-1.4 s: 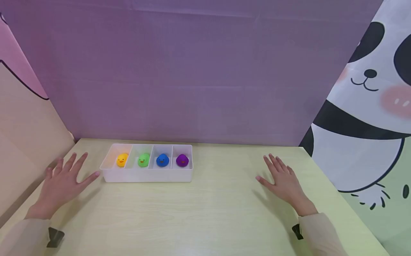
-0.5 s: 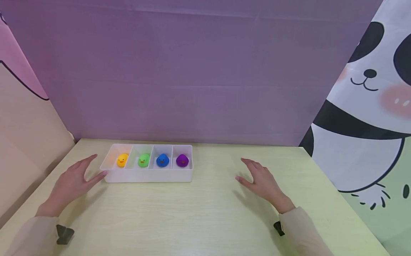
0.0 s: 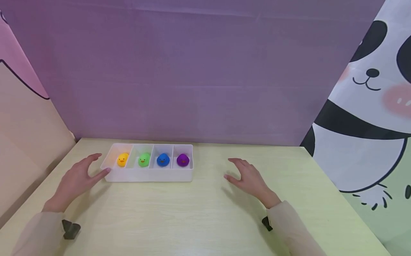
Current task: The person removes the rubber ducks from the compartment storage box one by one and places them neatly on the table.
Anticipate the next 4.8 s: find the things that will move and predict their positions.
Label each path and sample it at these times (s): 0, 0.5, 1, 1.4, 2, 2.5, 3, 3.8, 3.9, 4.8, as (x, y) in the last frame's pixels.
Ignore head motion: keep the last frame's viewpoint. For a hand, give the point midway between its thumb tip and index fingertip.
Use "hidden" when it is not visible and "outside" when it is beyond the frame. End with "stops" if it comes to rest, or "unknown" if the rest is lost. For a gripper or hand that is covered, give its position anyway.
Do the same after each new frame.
white four-compartment storage box: (148, 164) (148, 164) (148, 164) (148, 164) (148, 164) (149, 163) (149, 163) (154, 163) (154, 164) (169, 166)
purple rubber duck: (183, 161) (183, 161) (183, 161) (183, 161) (183, 161) (183, 161) (183, 161) (187, 161) (187, 161) (200, 163)
blue rubber duck: (163, 160) (163, 160) (163, 160) (163, 160) (163, 160) (163, 160) (163, 160) (167, 161) (167, 161) (181, 162)
left hand: (117, 161) (119, 158) (121, 156) (122, 155) (125, 157) (125, 157) (125, 158) (130, 159) (130, 159) (144, 161)
right hand: (234, 166) (224, 165) (210, 161) (203, 160) (199, 160) (199, 160) (199, 160) (204, 161) (203, 161) (218, 163)

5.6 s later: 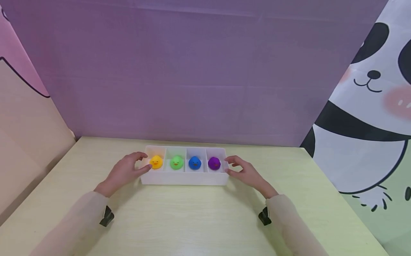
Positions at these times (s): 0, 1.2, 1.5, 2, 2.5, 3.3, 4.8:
white four-compartment storage box: (185, 166) (203, 167) stops
purple rubber duck: (214, 164) (230, 165) stops
blue rubber duck: (195, 163) (210, 165) stops
left hand: (159, 161) (177, 162) stops
right hand: (232, 164) (249, 165) (251, 165) (251, 166) (251, 162) (246, 153) (240, 163)

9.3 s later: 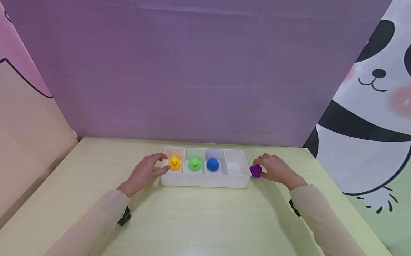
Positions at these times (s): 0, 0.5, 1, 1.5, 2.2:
right hand: (263, 170) (263, 172) (263, 171) (264, 164) (252, 157)

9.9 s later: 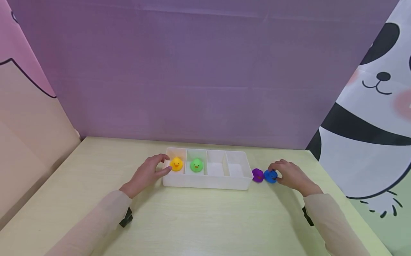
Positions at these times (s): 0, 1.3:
right hand: (278, 174) (272, 167)

